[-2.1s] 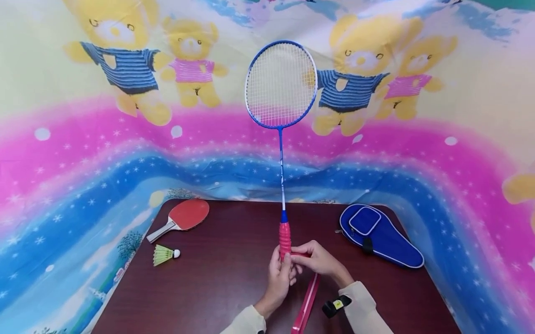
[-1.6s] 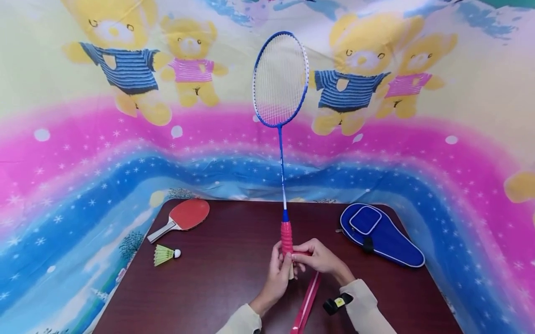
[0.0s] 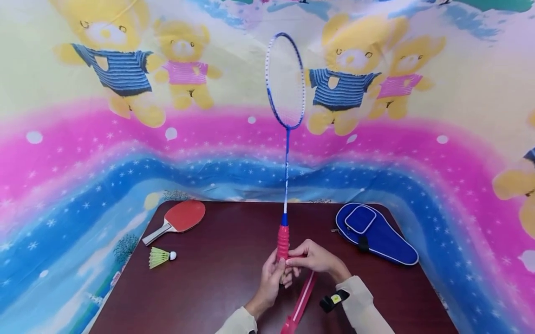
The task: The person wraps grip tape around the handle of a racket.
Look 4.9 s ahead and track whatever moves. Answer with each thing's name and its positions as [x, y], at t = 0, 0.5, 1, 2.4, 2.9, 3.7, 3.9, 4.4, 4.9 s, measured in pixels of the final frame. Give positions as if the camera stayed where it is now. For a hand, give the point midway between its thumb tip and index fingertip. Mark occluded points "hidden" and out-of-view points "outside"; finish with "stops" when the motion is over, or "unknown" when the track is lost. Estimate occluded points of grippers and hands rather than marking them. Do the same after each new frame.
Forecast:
blue and white badminton racket: [287, 156] [290, 155] [275, 158] [269, 152] [261, 152] [262, 150] [280, 150] stops
pink-red grip tape: [307, 288] [306, 287] [306, 287] [299, 286] [296, 285] [297, 284] [298, 283] stops
right hand: [289, 265] [289, 263] [287, 264] [285, 261] [278, 260] [286, 255] [285, 259] [290, 265] [288, 260]

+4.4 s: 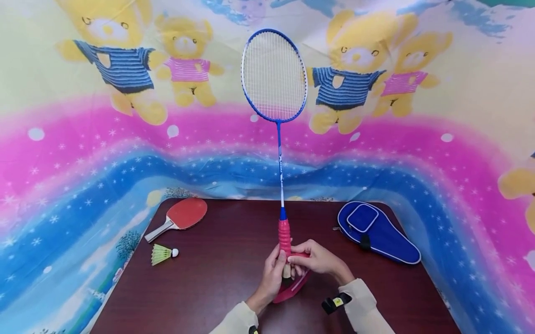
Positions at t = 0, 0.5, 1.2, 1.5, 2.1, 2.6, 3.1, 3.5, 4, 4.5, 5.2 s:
pink-red grip tape: [301, 281] [302, 279] [304, 276] [306, 276] [304, 274] [304, 266] [307, 273] [304, 271] [307, 274] stops
right hand: [291, 263] [289, 258] [290, 255] [287, 252] [290, 259] [290, 249] [290, 258] [288, 254] [289, 260] stops

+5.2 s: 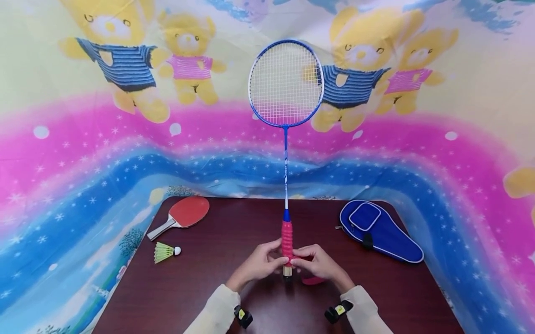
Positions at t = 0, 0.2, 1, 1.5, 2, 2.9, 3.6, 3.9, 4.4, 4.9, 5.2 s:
blue and white badminton racket: [286, 154] [285, 152] [277, 157] [269, 154] [279, 156] [277, 152] [287, 153] [286, 152] [284, 152] [277, 152] [278, 153]
pink-red grip tape: [309, 276] [309, 276] [304, 273] [299, 268] [299, 268] [302, 267] [300, 268] [291, 255] [291, 259] stops
right hand: [292, 259] [292, 256] [290, 266] [287, 262] [287, 265] [290, 261] [293, 264] [292, 262] [290, 267] [290, 270] [291, 272]

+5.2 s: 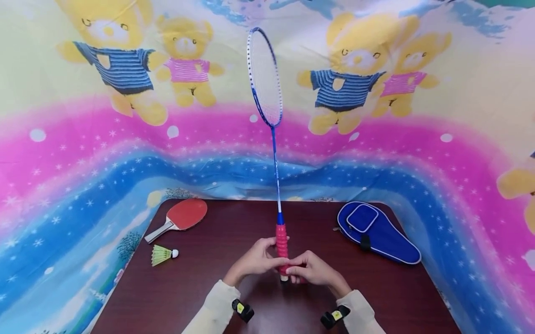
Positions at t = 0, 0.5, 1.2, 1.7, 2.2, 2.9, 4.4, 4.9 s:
blue and white badminton racket: [275, 154] [277, 154] [279, 158] [273, 155] [277, 153] [272, 147] stops
pink-red grip tape: [286, 260] [287, 259] [283, 259] [283, 258] [283, 254] [280, 250] stops
left hand: [293, 254] [292, 252] [289, 252] [287, 246] [290, 248] [287, 246] stops

